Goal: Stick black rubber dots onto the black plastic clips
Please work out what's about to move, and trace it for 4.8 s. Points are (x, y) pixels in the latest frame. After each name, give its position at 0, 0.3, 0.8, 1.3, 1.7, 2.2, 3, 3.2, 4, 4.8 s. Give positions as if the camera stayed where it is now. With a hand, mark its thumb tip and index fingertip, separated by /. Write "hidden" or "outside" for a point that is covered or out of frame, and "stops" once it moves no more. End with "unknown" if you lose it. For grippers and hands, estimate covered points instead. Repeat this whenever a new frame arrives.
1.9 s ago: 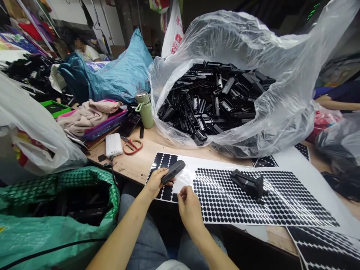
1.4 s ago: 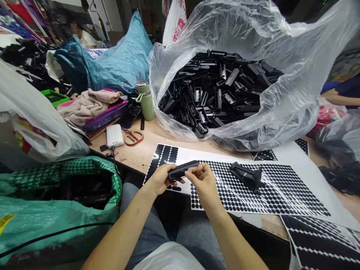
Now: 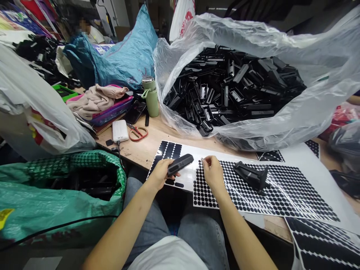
black plastic clip: (180, 164) (179, 165) (180, 169) (147, 162) hidden hidden hidden hidden hidden hidden
sheet of round black rubber dots: (262, 190) (262, 190) (262, 190) (262, 190) (266, 186) (271, 174) (261, 181) stops
left hand: (175, 161)/(177, 165) (173, 161)/(176, 165) (177, 163)/(181, 167) (140, 167)/(143, 173) (187, 136)/(184, 132) (193, 115)/(190, 115) (176, 161)/(178, 160) (175, 161)/(177, 160) (179, 163)/(182, 160) (179, 161)/(180, 159)
right hand: (201, 161)/(203, 162) (200, 160)/(200, 163) (188, 164)/(188, 169) (179, 173)/(184, 168) (203, 208)/(199, 190) (205, 176)/(206, 169) (202, 157)/(200, 159) (204, 156)/(202, 158) (195, 165)/(194, 170) (185, 186)/(181, 188)

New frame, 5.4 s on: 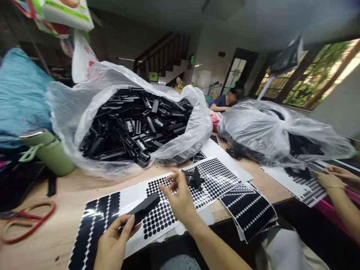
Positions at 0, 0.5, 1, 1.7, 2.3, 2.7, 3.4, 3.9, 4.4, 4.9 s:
black plastic clip: (142, 211) (161, 201) (161, 201) (139, 219) (138, 223) (140, 224) (140, 226) outside hidden hidden
right hand: (164, 186)/(170, 172) (173, 192)/(175, 190) (168, 199)/(168, 196) (146, 208)/(149, 214) (145, 217)/(147, 225) (146, 218)/(148, 226) (147, 218)/(148, 226) (126, 240)/(139, 221) (145, 232)/(150, 225) (157, 217)/(159, 217)

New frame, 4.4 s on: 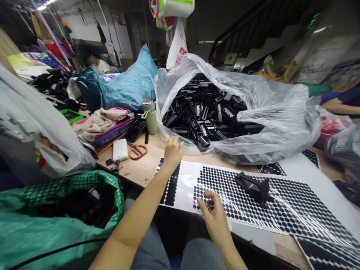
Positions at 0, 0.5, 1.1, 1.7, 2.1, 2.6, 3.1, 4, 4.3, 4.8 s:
black plastic clip: hidden hidden (177, 168) (177, 186) (174, 188) (169, 188) stops
left hand: (182, 143)/(181, 137) (179, 129)/(180, 127) (178, 168)/(179, 170) (176, 178)/(180, 185) (173, 180)/(175, 187) (166, 178)/(165, 181) (167, 181)/(169, 190) stops
right hand: (200, 198)/(203, 196) (210, 193)/(210, 195) (202, 171)/(201, 171) (187, 179)/(188, 184) (183, 183)/(184, 189) (176, 182)/(178, 188) (178, 183)/(179, 189) (178, 161)/(181, 158) (181, 161)/(183, 160) (182, 161)/(184, 160)

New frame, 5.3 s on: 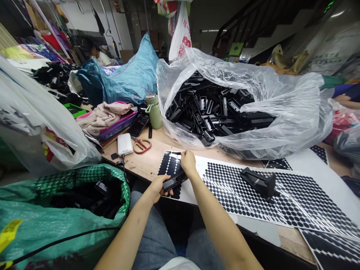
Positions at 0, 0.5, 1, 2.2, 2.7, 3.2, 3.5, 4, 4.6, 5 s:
black plastic clip: (175, 180) (177, 183) (180, 186) hidden hidden hidden hidden hidden hidden hidden
black plastic clip: hidden hidden hidden hidden hidden hidden (159, 163) (186, 174) (190, 178) (187, 180)
left hand: (170, 176)/(174, 181) (177, 176)/(180, 183) (182, 178)/(183, 186) (192, 142)/(189, 138) (204, 130)/(202, 130) unknown
right hand: (184, 152)/(182, 154) (183, 181)/(185, 186) (186, 184)/(187, 190) (203, 194)/(205, 195) unknown

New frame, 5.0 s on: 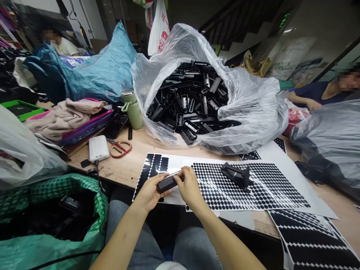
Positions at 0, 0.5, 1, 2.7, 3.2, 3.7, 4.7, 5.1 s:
black plastic clip: (170, 182) (163, 182) (166, 179) (77, 196) hidden hidden hidden hidden
black plastic clip: hidden hidden hidden hidden hidden hidden (176, 175) (169, 184)
left hand: (165, 176)/(169, 174) (159, 177)/(162, 175) (160, 175)/(163, 174) (86, 195)/(87, 183) (195, 138)/(187, 137) unknown
right hand: (178, 172)/(178, 172) (168, 159)/(169, 157) (175, 162)/(176, 166) (179, 184)/(187, 177) (197, 190)/(199, 193) (193, 167)/(193, 167) (185, 173)/(185, 178) (167, 161)/(170, 159)

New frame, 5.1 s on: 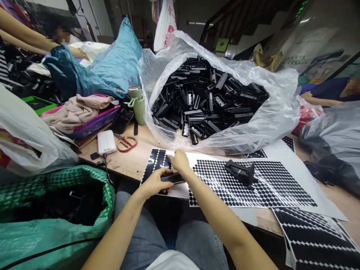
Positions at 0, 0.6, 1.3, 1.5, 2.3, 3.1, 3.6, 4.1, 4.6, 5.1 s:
black plastic clip: (173, 178) (171, 177) (181, 183) (182, 185) (183, 186) (188, 153) (185, 125) (187, 169) (190, 175) (191, 177)
oblong black rubber pad: hidden hidden hidden hidden hidden (191, 177) (216, 172) (202, 167) (200, 175) hidden
left hand: (173, 184)/(173, 173) (174, 183)/(173, 173) (184, 193)/(191, 175) (186, 196)/(193, 177) (188, 197)/(195, 177) (188, 155)/(191, 150) (191, 133)/(191, 138) (183, 161)/(185, 164) (185, 168)/(188, 172) (186, 169)/(188, 174)
right hand: (171, 156)/(174, 154) (172, 153)/(172, 154) (188, 180)/(191, 184) (190, 182)/(192, 186) (191, 183)/(192, 187) (198, 176)/(199, 182) (222, 174)/(221, 178) (207, 166)/(206, 173) (207, 172)/(207, 179) (207, 175)/(206, 177)

